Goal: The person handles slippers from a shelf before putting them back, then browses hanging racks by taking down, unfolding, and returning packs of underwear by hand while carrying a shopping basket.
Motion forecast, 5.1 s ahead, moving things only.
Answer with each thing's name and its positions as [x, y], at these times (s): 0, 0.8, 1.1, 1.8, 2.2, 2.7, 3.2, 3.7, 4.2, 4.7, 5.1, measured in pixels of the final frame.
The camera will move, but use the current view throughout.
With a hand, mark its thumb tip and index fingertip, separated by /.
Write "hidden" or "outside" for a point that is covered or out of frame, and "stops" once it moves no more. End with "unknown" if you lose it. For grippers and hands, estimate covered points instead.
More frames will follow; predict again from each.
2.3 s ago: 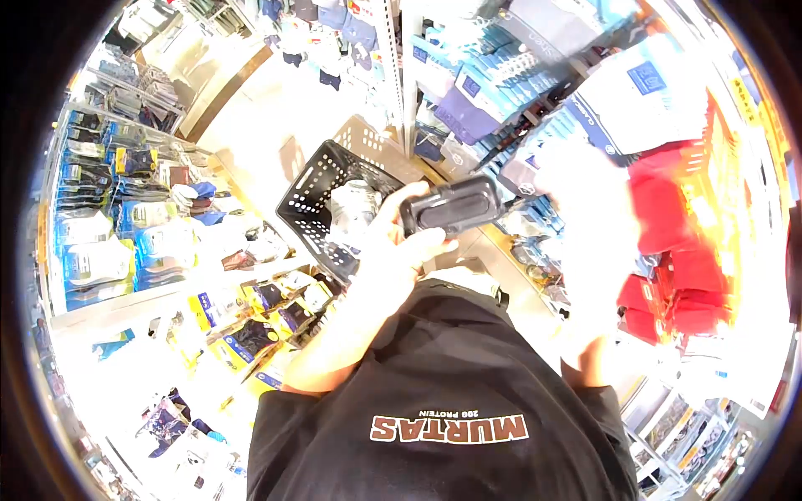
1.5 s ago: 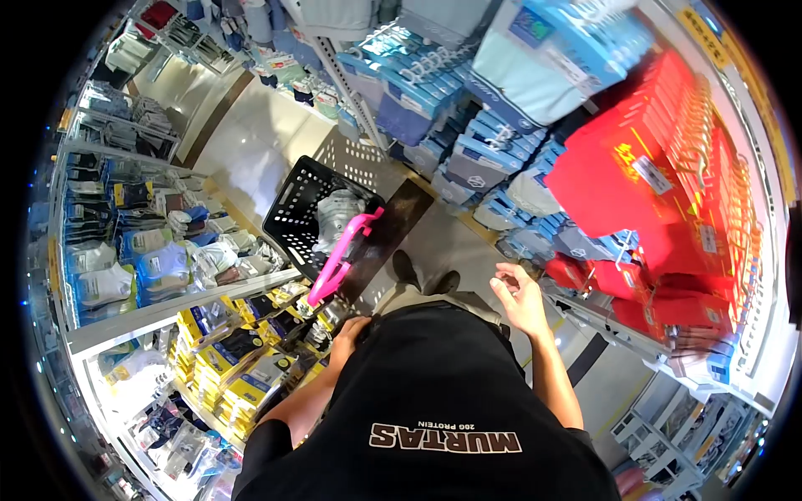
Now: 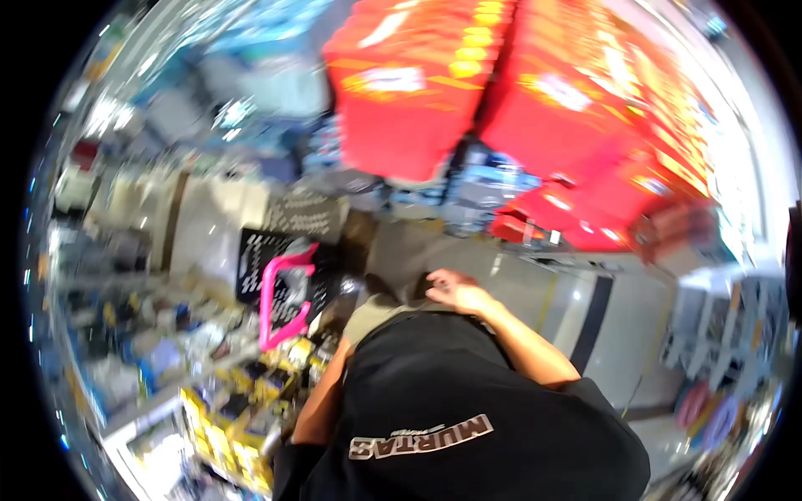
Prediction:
black shopping basket with pink handle: [282, 271] [282, 271] [282, 271] [242, 286] [249, 279] [284, 282] [324, 303] [386, 310] [406, 288] [412, 281] [437, 290]
left hand: [365, 333]/[366, 317] [310, 324]/[319, 328] outside [281, 305]/[257, 293] [291, 298]/[289, 303] [337, 295]/[332, 299] [364, 291]/[362, 290] [424, 282]/[419, 271] [465, 298]/[453, 283] [480, 309]/[464, 294] [500, 314]/[485, 297]
right hand: [430, 294]/[432, 277] [424, 287]/[427, 272] [409, 294]/[410, 278] [414, 290]/[418, 275] [451, 309]/[453, 307] [455, 344]/[461, 349] [473, 342]/[474, 341] [530, 358]/[530, 359] [531, 379]/[530, 381] [692, 328]/[690, 326] [746, 274]/[748, 270]

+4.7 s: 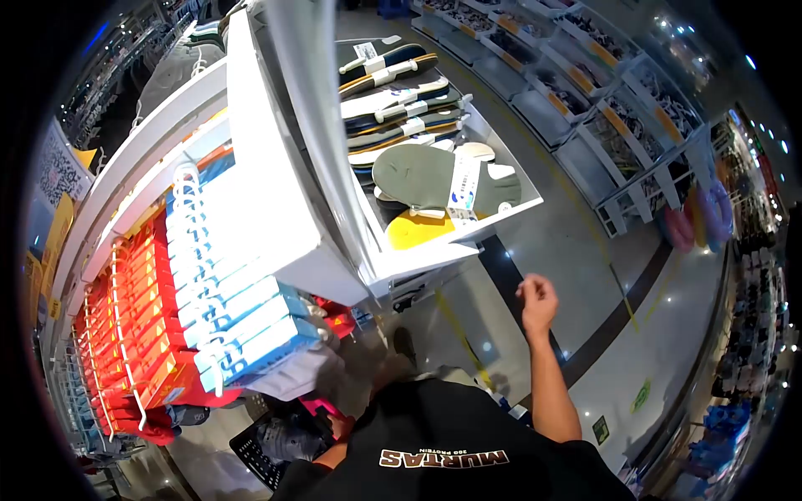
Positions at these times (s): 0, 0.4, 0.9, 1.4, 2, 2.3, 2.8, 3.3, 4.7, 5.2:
black shopping basket with pink handle: [282, 441] [298, 436] [357, 417] [417, 394] [448, 364] [475, 349] [536, 282] [568, 271] [634, 283] [634, 283]
olive, blue and white slipper pack: [445, 179] [445, 179] [447, 185] [437, 188] [437, 203] [451, 205] [474, 198] [472, 198] [599, 255] [590, 248]
left hand: [348, 419]/[330, 416] [364, 410]/[344, 406] [414, 399]/[396, 397] [491, 365]/[475, 364] [512, 318]/[499, 322] [523, 322]/[518, 329] [572, 279]/[571, 281] [591, 250]/[591, 252] [627, 262]/[613, 289] [617, 259]/[605, 282]
right hand: [528, 281]/[526, 279] [515, 160]/[520, 147] [498, 189]/[491, 163] [496, 199]/[480, 164] [505, 206]/[478, 173] [517, 199]/[489, 175] [527, 175]/[498, 159] [531, 181]/[499, 159] [624, 232]/[603, 249] [610, 227]/[590, 237]

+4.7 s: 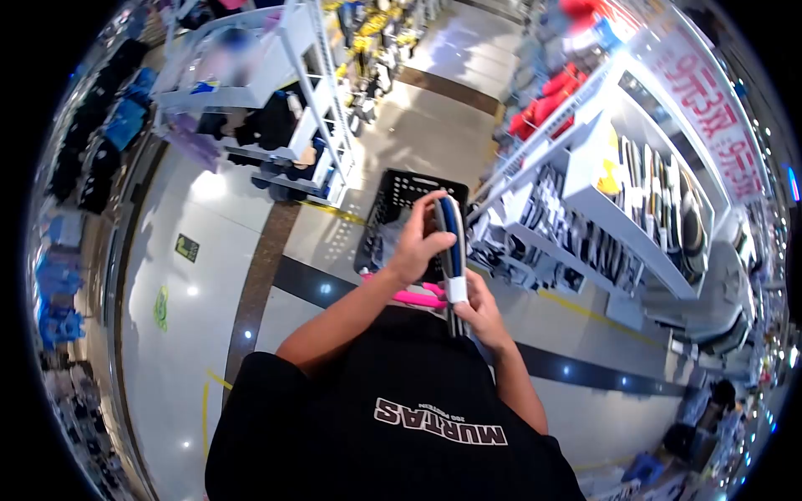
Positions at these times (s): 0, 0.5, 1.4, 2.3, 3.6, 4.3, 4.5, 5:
black shopping basket with pink handle: [403, 225] [403, 225] [403, 225] [429, 231] [425, 231] [414, 226] stops
olive, blue and white slipper pack: [452, 263] [460, 273] [451, 264] [646, 153] [623, 177] stops
black and white slipper pack: hidden hidden hidden hidden [620, 273] [568, 291] [500, 280] [468, 278]
left hand: [449, 238]/[443, 194] [454, 244]/[445, 210] [446, 240]/[447, 208] [446, 303]/[443, 284] [446, 286]/[442, 277] [478, 275]/[479, 259] [500, 257]/[495, 225] [471, 258]/[464, 227]
right hand: [456, 304]/[457, 269] [467, 306]/[472, 282] [459, 311]/[468, 287] [638, 168]/[653, 175] [618, 260]/[622, 273] [561, 322]/[559, 316] [494, 323]/[503, 307] [460, 307]/[471, 268]

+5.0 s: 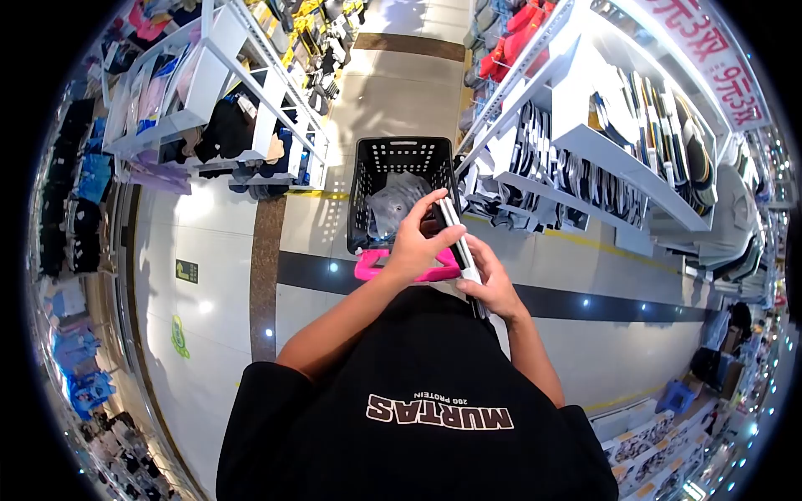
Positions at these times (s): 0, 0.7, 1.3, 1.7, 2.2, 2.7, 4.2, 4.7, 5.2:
black shopping basket with pink handle: [400, 194] [400, 194] [400, 194] [400, 194] [400, 194] [400, 194] [427, 225] [432, 223] [435, 230]
black and white slipper pack: [461, 250] [474, 255] [464, 257] [463, 254] [544, 249] [634, 237] hidden hidden hidden
olive, blue and white slipper pack: hidden hidden hidden hidden hidden hidden [720, 180] [741, 201] [618, 254]
left hand: [460, 230]/[446, 195] [463, 232]/[459, 198] [463, 235]/[447, 203] [449, 215]/[444, 195] [541, 237]/[553, 204] [668, 430]/[681, 388] [496, 303]/[492, 305] [501, 298]/[494, 297] [617, 297]/[618, 277]
right hand: [459, 284]/[463, 237] [472, 284]/[473, 242] [468, 288]/[466, 245] [475, 290]/[475, 244] [546, 292]/[546, 264] [631, 241]/[630, 240] [711, 197]/[722, 198] [734, 222]/[734, 217] [602, 306]/[604, 281]

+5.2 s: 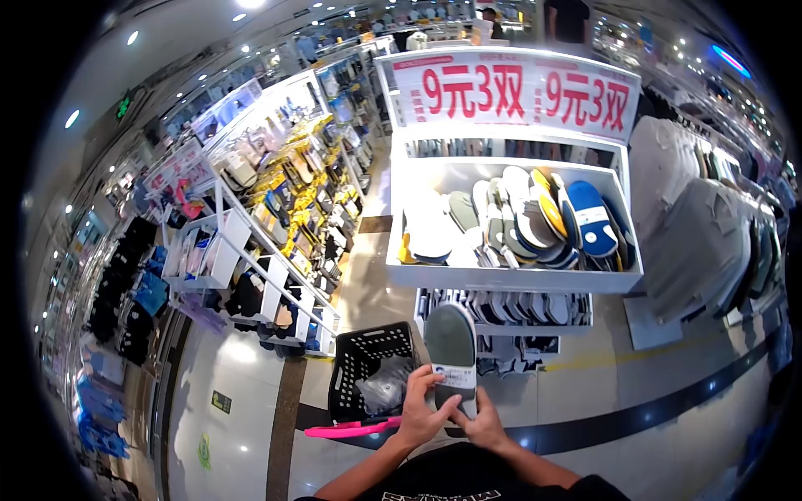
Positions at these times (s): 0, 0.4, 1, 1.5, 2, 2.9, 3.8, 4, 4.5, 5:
olive, blue and white slipper pack: [451, 357] [450, 374] [452, 380] [461, 379] [471, 378] [474, 379] [475, 376] [475, 375] [474, 378] [486, 366]
left hand: [455, 398]/[440, 376] [454, 413]/[438, 377] [456, 424]/[442, 381] [452, 414]/[450, 378] [457, 410]/[458, 391] [458, 412]/[459, 395] [462, 408]/[462, 393] [475, 421]/[466, 392] [471, 418]/[465, 393] [455, 427]/[448, 400]
right hand: [451, 410]/[460, 388] [453, 434]/[457, 387] [452, 421]/[452, 382] [458, 418]/[459, 380] [468, 400]/[469, 378] [465, 400]/[473, 378] [471, 392]/[475, 374] [471, 389]/[476, 373] [471, 389]/[475, 377] [486, 406]/[490, 363]

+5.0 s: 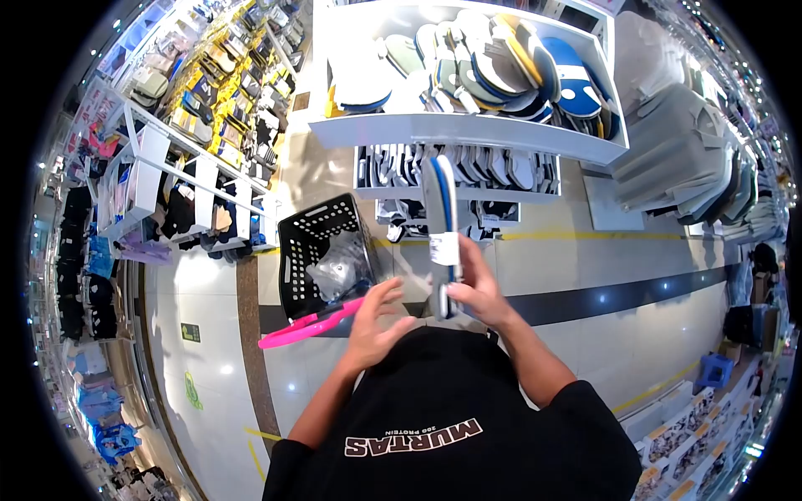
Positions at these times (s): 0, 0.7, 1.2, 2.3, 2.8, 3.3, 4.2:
black shopping basket with pink handle: [327, 259] [326, 257] [328, 255] [339, 309] [394, 330] [439, 330] [514, 309]
olive, blue and white slipper pack: [442, 235] [545, 68] [544, 66] [554, 72] stops
left hand: [413, 318]/[400, 283] [315, 333]/[309, 319] [307, 325]/[302, 328] [386, 359]/[380, 349] [454, 351]/[445, 342] [526, 333]/[514, 325] [611, 290]/[604, 286]
right hand: [448, 290]/[449, 233] [564, 73]/[569, 73] [563, 90]/[577, 84] [477, 404]/[476, 404] [543, 420]/[543, 417] [576, 385]/[576, 384] [629, 300]/[627, 299]

